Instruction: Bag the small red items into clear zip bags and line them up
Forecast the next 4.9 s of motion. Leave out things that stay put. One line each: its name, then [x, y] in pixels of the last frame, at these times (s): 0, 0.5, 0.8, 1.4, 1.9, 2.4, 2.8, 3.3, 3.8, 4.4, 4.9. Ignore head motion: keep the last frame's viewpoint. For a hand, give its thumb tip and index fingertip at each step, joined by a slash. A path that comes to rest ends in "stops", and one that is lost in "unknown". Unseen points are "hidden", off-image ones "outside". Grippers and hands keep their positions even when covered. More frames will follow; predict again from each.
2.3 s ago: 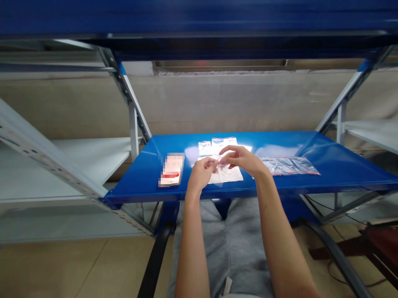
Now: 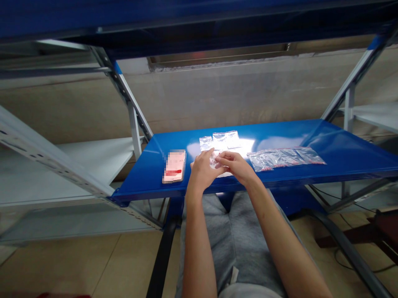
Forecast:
clear zip bag: [215, 162] [214, 162] [214, 162] [215, 162] [218, 162] [219, 160] [219, 162] [216, 169] [215, 174] [214, 174] [209, 165]
left hand: [224, 166]/[216, 149] [222, 165]/[215, 151] [222, 166]/[217, 154] [223, 167]/[220, 154] [225, 166]/[219, 150] [230, 164]/[221, 148] [227, 163]/[225, 155] [217, 162]/[218, 164] [216, 159]/[217, 163] [216, 156]/[217, 157] [217, 168]/[214, 158]
right hand: [215, 159]/[219, 162] [217, 155]/[217, 163] [217, 157]/[218, 164] [217, 160]/[221, 165] [218, 158]/[225, 166] [221, 156]/[222, 166] [222, 157]/[220, 164] [220, 156]/[220, 167] [220, 163]/[221, 169] [220, 167]/[222, 171] [213, 166]/[213, 173]

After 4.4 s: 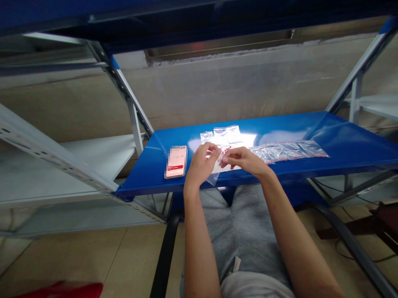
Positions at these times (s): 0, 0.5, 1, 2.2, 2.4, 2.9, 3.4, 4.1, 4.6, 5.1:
clear zip bag: [215, 169] [210, 160] [210, 160] [206, 162] [209, 161] [211, 159] [207, 160] stops
left hand: [217, 150]/[218, 152] [218, 162]/[215, 153] [218, 160]/[212, 155] [214, 166]/[206, 154] [218, 167]/[211, 154] [220, 164]/[215, 151] [215, 163]/[208, 151] [217, 165]/[211, 152] [218, 163]/[213, 152] [215, 161]/[209, 153]
right hand: [221, 161]/[223, 165] [214, 160]/[214, 167] [215, 156]/[213, 161] [222, 159]/[221, 161] [217, 157]/[218, 159] [218, 155]/[219, 159] [222, 159]/[219, 159] [217, 156]/[216, 157] [223, 155]/[219, 155] [222, 158]/[220, 159]

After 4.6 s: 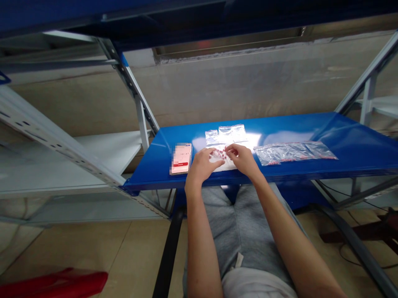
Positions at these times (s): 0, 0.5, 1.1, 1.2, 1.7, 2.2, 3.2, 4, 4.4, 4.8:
small red pill: hidden [227, 156] [221, 152] [220, 151] hidden hidden hidden hidden hidden hidden
left hand: [224, 161]/[218, 150] [221, 158]/[215, 150] [221, 158]/[216, 148] [223, 158]/[218, 147] [224, 159]/[220, 148] [218, 160]/[213, 149] [220, 163]/[217, 151] [216, 162]/[212, 151] stops
right hand: [229, 153]/[225, 153] [228, 156]/[225, 157] [223, 152]/[222, 154] [222, 151]/[222, 154] [220, 154]/[221, 160] [226, 155]/[224, 156] [225, 157]/[222, 157] [222, 165]/[219, 164] [224, 168]/[219, 167] [224, 169]/[220, 166]

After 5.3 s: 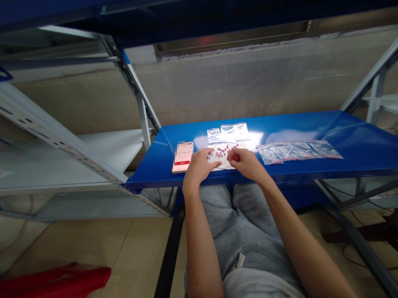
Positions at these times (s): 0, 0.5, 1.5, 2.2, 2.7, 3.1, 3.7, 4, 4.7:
clear zip bag: [212, 157] [216, 158] [198, 148] [214, 151] [213, 153] [209, 154] [206, 153] [206, 153] [212, 154]
small red pill: [228, 158] [220, 153] hidden hidden hidden hidden hidden hidden hidden
small red pill: hidden hidden hidden hidden hidden hidden hidden [224, 153] [217, 148]
left hand: [220, 163]/[215, 150] [226, 162]/[222, 151] [200, 145]/[202, 142] [224, 156]/[218, 142] [222, 156]/[217, 144] [218, 155]/[212, 147] [214, 153]/[208, 146] [214, 154]/[209, 146] [221, 157]/[217, 146]
right hand: [233, 163]/[229, 162] [221, 154]/[220, 156] [229, 150]/[228, 151] [223, 152]/[221, 153] [219, 154]/[219, 154] [230, 144]/[232, 145] [231, 153]/[226, 152] [226, 153]/[222, 153] [219, 147]/[218, 151]

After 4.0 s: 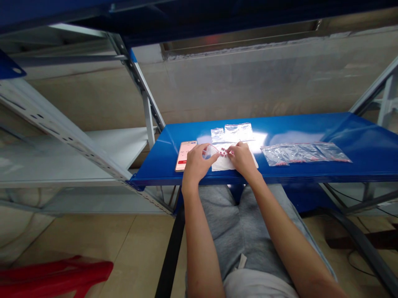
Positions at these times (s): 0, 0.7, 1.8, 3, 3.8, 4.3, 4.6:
clear zip bag: [210, 152] [216, 154] [212, 154] [219, 152] [237, 159] [245, 153] [245, 146]
small red pill: [228, 152] [221, 147] hidden hidden hidden hidden hidden
left hand: [218, 154]/[213, 146] [225, 156]/[221, 145] [221, 155]/[216, 147] [225, 154]/[222, 141] [235, 147]/[230, 145] [239, 143]/[233, 136] [246, 134]/[244, 135]
right hand: [230, 153]/[226, 153] [223, 147]/[222, 150] [227, 152]/[225, 154] [225, 151]/[226, 158] [242, 145]/[243, 146] [249, 139]/[254, 134] [251, 130]/[253, 131]

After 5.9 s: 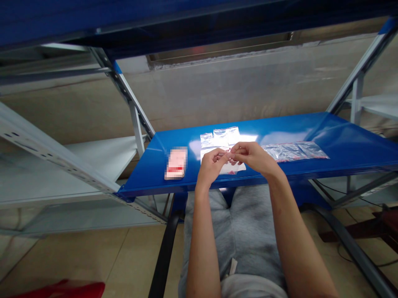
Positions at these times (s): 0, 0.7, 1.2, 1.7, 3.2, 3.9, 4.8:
clear zip bag: [229, 163] [232, 163] [232, 162] [232, 160] [323, 144] [334, 145] [323, 148]
left hand: [232, 153]/[231, 157] [231, 151]/[232, 156] [230, 151]/[234, 155] [230, 150]/[231, 151] [321, 151]/[322, 157] [323, 149]/[324, 151] [326, 169]/[310, 152]
right hand: [226, 158]/[231, 157] [230, 153]/[235, 157] [232, 150]/[241, 157] [230, 151]/[233, 154] [337, 151]/[334, 154] [344, 151]/[349, 151] [328, 162]/[314, 156]

